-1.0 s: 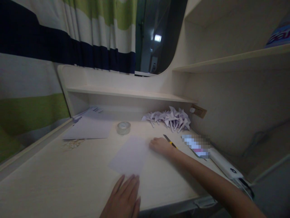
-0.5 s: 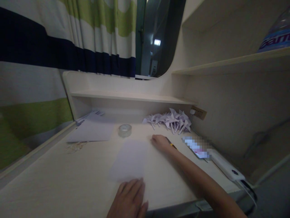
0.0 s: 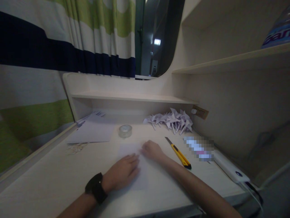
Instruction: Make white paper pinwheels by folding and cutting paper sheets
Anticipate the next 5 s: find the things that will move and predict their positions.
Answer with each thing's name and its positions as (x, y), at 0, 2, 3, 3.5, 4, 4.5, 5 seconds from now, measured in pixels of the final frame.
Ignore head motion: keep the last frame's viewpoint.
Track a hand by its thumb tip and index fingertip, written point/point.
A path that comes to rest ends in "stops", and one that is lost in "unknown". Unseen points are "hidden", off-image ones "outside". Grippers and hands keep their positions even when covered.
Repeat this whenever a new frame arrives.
folded white paper sheet: (132, 165) (144, 174) (141, 170) (145, 169) (140, 168) (142, 166) (143, 172)
left hand: (140, 169)/(142, 163) (138, 158)/(141, 149) (136, 154)/(137, 152) (133, 147)/(131, 152) (129, 145)/(126, 151) (130, 145)/(130, 149) (138, 151)/(138, 155)

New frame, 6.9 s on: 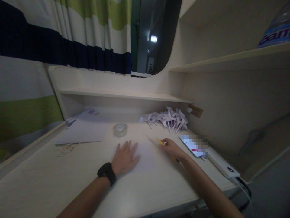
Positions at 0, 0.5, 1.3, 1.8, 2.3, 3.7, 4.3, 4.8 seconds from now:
yellow utility knife: (164, 145) (162, 143) (157, 140) (158, 138) (158, 137) (156, 139) (153, 136) (153, 139)

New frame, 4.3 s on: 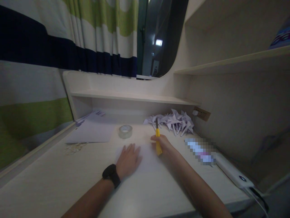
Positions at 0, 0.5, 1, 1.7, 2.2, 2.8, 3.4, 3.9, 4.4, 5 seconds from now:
folded white paper sheet: (140, 157) (140, 157) (141, 160) (143, 163) (140, 163) (134, 164) (134, 165) (132, 165) stops
yellow utility knife: (158, 139) (158, 141) (159, 142) (169, 153) (168, 160) (165, 168) (165, 173) stops
left hand: (141, 157)/(140, 148) (141, 157)/(139, 145) (134, 151)/(137, 151) (136, 152)/(138, 153) (132, 149)/(134, 149) (147, 163)/(151, 155) (149, 165)/(152, 157) (151, 170)/(152, 158) (151, 170)/(155, 162) (152, 171)/(155, 161)
right hand: (151, 139)/(152, 137) (152, 142)/(152, 140) (153, 143)/(153, 141) (162, 151)/(160, 151) (169, 166)/(162, 158) (167, 170)/(159, 165) (168, 175)/(161, 170) (167, 174)/(160, 170) (165, 176)/(160, 170) (163, 175)/(158, 171)

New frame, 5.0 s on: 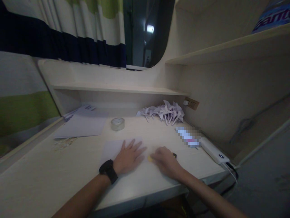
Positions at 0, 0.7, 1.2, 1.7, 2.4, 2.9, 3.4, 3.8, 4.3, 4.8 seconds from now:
yellow utility knife: (155, 159) (157, 161) (156, 157) (157, 155) (156, 156) (155, 156) (155, 157) (155, 158) (156, 162) (160, 145)
left hand: (144, 157)/(147, 148) (143, 156)/(146, 145) (137, 157)/(140, 148) (137, 154)/(139, 145) (137, 155)/(139, 146) (137, 155)/(140, 146) (137, 156)/(141, 147) (137, 157)/(141, 148) (137, 157)/(141, 148) (126, 148)/(125, 138)
right hand: (154, 160)/(150, 157) (157, 162)/(152, 160) (156, 159)/(152, 157) (155, 156)/(152, 154) (155, 156)/(152, 154) (154, 157)/(152, 156) (154, 159)/(152, 158) (154, 159)/(151, 158) (155, 164)/(152, 162) (159, 145)/(156, 147)

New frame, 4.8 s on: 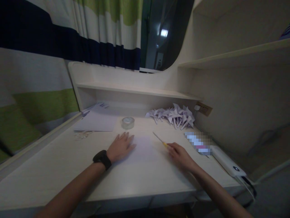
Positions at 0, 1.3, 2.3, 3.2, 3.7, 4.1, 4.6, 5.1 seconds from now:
folded white paper sheet: (135, 150) (136, 148) (135, 148) (131, 147) (130, 149) (128, 152) (132, 148) (136, 145)
yellow utility knife: (169, 148) (156, 142) (161, 142) (156, 155) (153, 155) (151, 156) (151, 153) (153, 150)
left hand: (135, 147)/(134, 137) (135, 145)/(136, 136) (130, 135)/(131, 136) (126, 132)/(127, 133) (127, 133)/(127, 135) (130, 145)/(131, 139) unknown
right hand: (168, 148)/(165, 150) (152, 134)/(152, 138) (154, 134)/(155, 135) (153, 157)/(153, 152) (154, 157)/(151, 156) (153, 157)/(149, 156) (153, 153)/(148, 152) (155, 149)/(151, 149)

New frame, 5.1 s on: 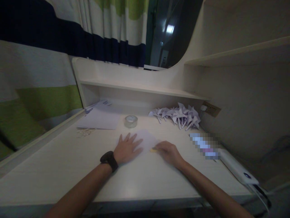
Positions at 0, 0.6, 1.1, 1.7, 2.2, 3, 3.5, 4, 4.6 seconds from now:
yellow utility knife: (157, 150) (157, 151) (156, 152) (153, 153) (150, 154) (146, 157) (143, 162) (149, 168) (174, 162)
right hand: (158, 150)/(154, 149) (157, 151)/(152, 149) (157, 151)/(150, 152) (153, 153)/(147, 155) (152, 155)/(145, 157) (148, 159)/(140, 160) (144, 163)/(136, 165) (152, 169)/(145, 172) (174, 165)/(169, 162)

